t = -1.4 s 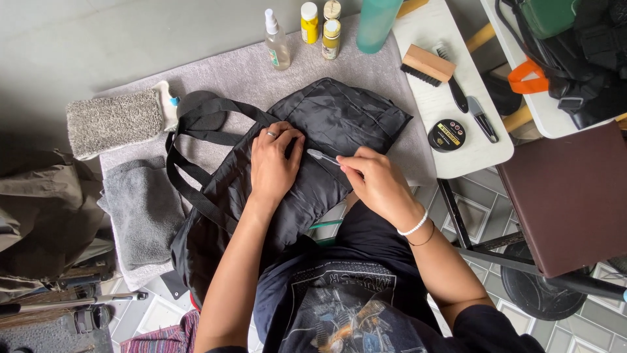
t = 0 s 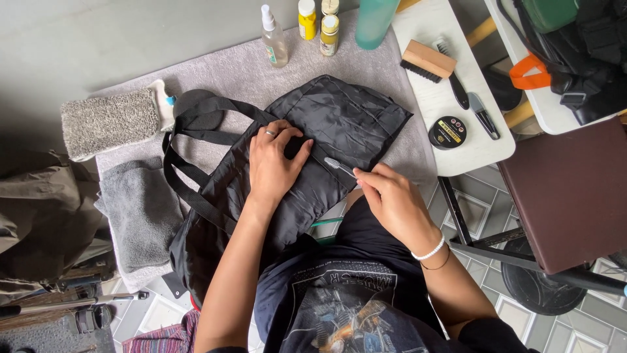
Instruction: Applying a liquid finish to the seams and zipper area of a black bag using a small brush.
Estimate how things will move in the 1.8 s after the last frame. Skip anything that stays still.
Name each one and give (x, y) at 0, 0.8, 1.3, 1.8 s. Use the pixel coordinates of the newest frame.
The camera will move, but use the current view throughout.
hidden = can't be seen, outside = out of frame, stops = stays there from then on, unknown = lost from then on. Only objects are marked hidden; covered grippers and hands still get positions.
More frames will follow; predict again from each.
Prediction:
small gray toothbrush: (348, 171) (348, 174) (346, 176) (354, 182)

